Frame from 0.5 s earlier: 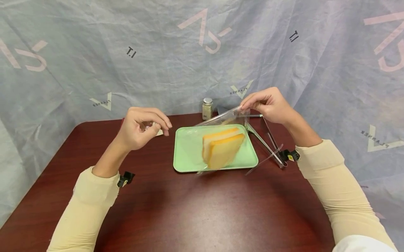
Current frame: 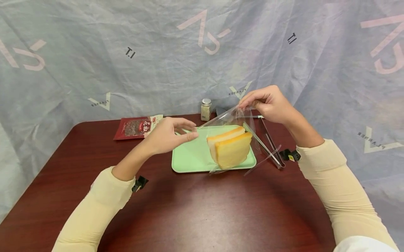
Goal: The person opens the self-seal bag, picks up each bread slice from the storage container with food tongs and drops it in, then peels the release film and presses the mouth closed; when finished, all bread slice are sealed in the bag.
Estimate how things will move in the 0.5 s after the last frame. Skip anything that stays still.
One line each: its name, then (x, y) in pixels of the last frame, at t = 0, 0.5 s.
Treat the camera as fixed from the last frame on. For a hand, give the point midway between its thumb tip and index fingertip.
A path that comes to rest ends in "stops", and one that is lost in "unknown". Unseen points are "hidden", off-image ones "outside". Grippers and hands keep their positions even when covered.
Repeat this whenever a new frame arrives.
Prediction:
clear self-seal bag with bread slices: (227, 141) (217, 137)
left hand: (199, 131) (186, 131)

